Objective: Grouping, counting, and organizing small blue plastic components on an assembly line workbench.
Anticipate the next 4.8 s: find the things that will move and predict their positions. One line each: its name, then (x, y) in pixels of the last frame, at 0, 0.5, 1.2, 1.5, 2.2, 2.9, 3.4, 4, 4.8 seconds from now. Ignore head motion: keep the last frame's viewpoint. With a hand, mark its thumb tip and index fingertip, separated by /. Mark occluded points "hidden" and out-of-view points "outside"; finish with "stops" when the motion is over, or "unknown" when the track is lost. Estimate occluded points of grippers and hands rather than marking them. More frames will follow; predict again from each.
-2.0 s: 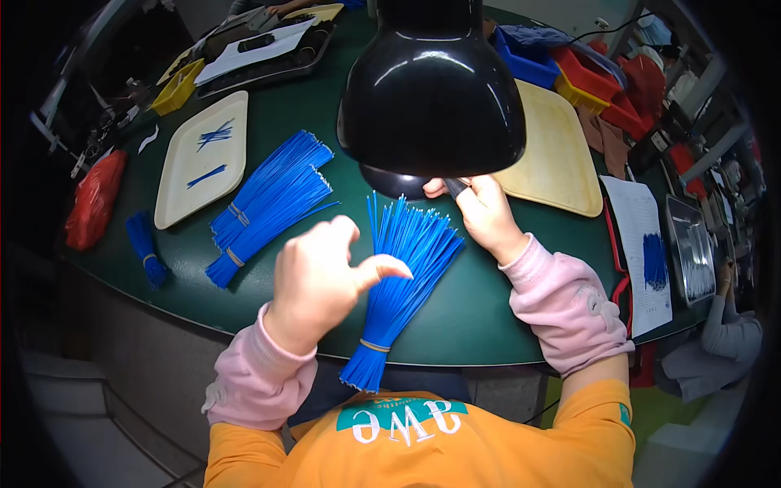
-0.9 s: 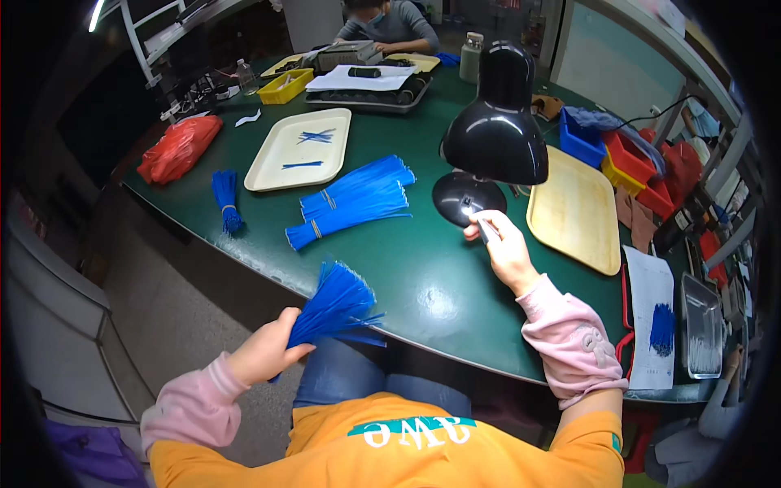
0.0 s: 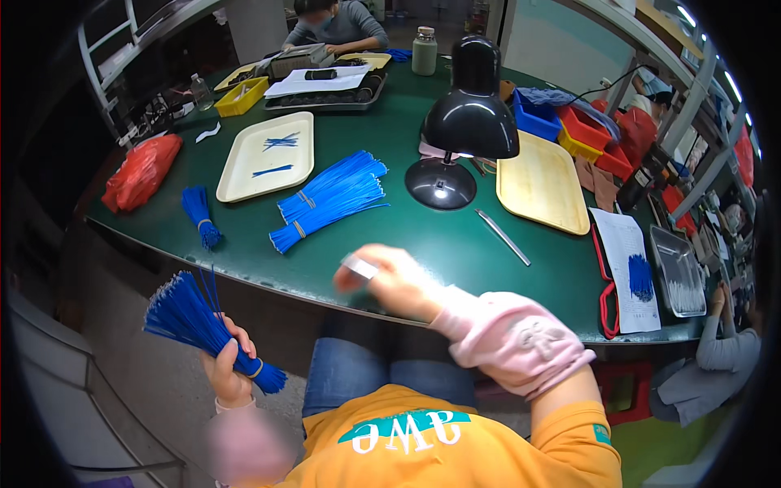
large banded bundle of blue wires: (214, 335) (215, 324) (413, 260) (420, 262) (418, 250) (422, 251) (424, 248) (421, 254) (425, 258)
metal tweezers: (360, 267) (298, 369) (431, 229) (440, 226) (467, 244) hidden hidden hidden hidden
left hand: (231, 344)/(217, 309) (227, 324)/(219, 292) (424, 277)/(434, 261) (454, 252)/(457, 242) (447, 246)/(449, 238) (447, 245)/(450, 232) (448, 240)/(452, 229) (450, 253)/(452, 243) (453, 263)/(455, 243)
right hand: (355, 266)/(348, 276) (303, 368)/(299, 375) (422, 227)/(422, 203) (436, 220)/(434, 207) (463, 235)/(461, 222) (473, 232)/(467, 213) (476, 237)/(465, 214) (468, 227)/(462, 213) (472, 229)/(466, 211)

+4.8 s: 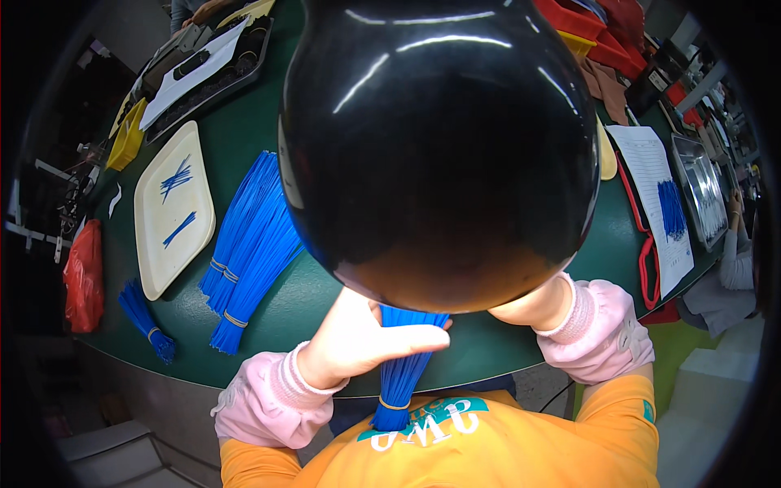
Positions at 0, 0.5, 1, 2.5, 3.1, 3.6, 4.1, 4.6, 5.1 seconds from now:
metal tweezers: hidden (444, 324) hidden (478, 326) (478, 338) (481, 341) hidden hidden hidden
left hand: (448, 343)/(441, 282) (430, 344)/(447, 309) (429, 316)/(436, 282) (423, 326)/(413, 286) (420, 333)/(413, 289) (419, 335)/(414, 299) (422, 333)/(419, 294) (426, 323)/(424, 291) (427, 311)/(422, 285)
right hand: (463, 260)/(446, 235) (435, 312)/(431, 239) (492, 234)/(477, 217) (453, 299)/(444, 257) (450, 317)/(451, 282) (451, 320)/(451, 288) (470, 293)/(463, 247) (468, 279)/(457, 248) (474, 274)/(448, 242)

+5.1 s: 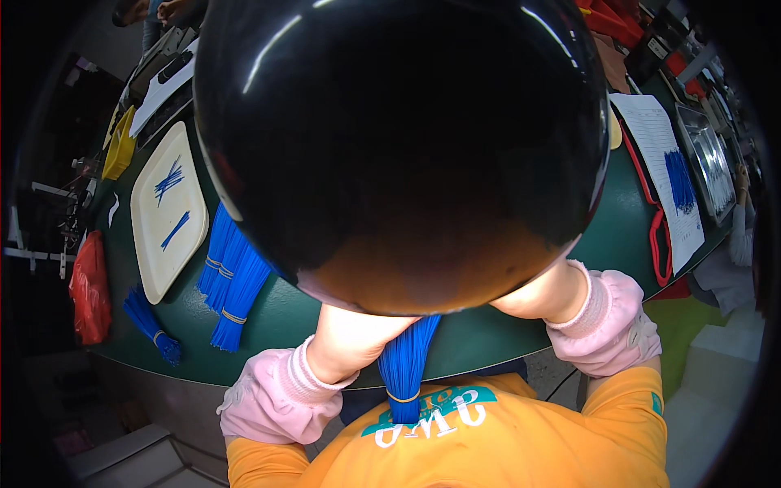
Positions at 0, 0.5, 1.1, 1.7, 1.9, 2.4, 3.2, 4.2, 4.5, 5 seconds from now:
right hand: (477, 255)/(444, 221) (469, 259)/(447, 212) (462, 266)/(440, 221) (472, 253)/(450, 222) (475, 255)/(443, 223) (454, 274)/(438, 222) (473, 254)/(449, 215) (478, 255)/(452, 220) (473, 258)/(448, 217) (480, 255)/(445, 226)

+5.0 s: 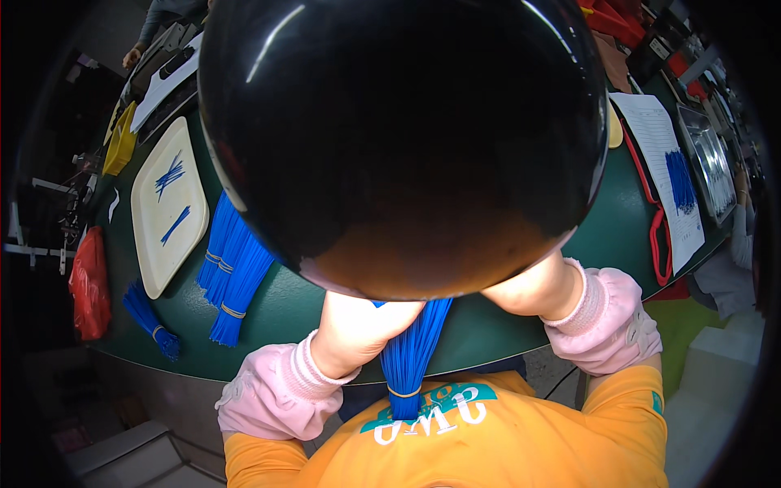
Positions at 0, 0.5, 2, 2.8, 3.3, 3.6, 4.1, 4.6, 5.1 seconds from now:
right hand: (479, 250)/(445, 220) (480, 256)/(459, 215) (473, 265)/(448, 218) (473, 240)/(448, 208) (469, 245)/(446, 205) (472, 246)/(447, 215) (451, 255)/(444, 210) (464, 249)/(443, 213) (464, 251)/(451, 207)

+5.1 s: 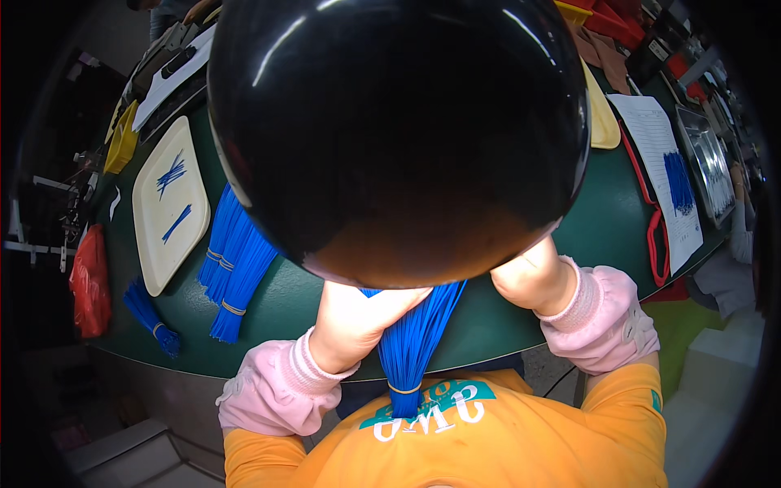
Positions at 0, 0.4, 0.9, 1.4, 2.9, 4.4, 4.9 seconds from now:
metal tweezers: (475, 284) (473, 283) (470, 281) (493, 272) (475, 281) (466, 283) (467, 282)
right hand: (460, 250)/(448, 206) (466, 250)/(445, 213) (466, 247)/(439, 222) (472, 242)/(449, 215) (465, 247)/(446, 221) stops

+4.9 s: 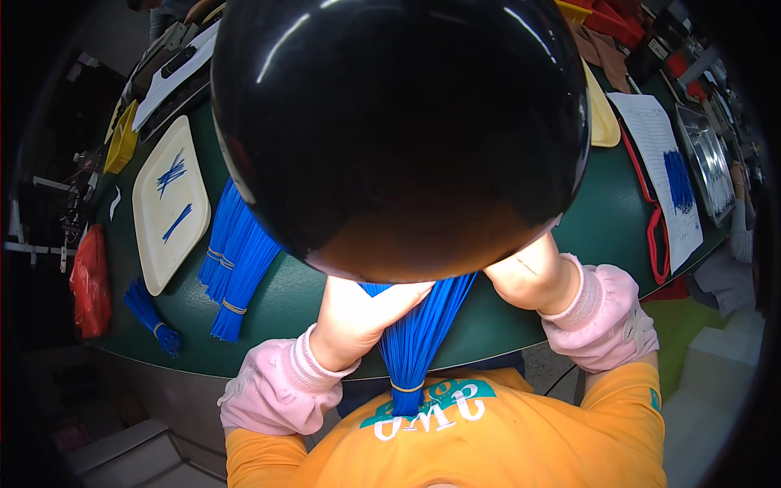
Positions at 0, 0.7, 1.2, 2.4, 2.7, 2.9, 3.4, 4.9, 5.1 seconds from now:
metal tweezers: (468, 278) (469, 277) (464, 277) (480, 285) (481, 290) (478, 293) (475, 288) hidden hidden
right hand: (458, 249)/(442, 217) (460, 248)/(439, 215) (458, 244)/(440, 214) (457, 256)/(444, 219) (454, 263)/(445, 226) (450, 269)/(444, 230) (463, 251)/(446, 216) (470, 250)/(456, 208) (468, 248)/(445, 213)

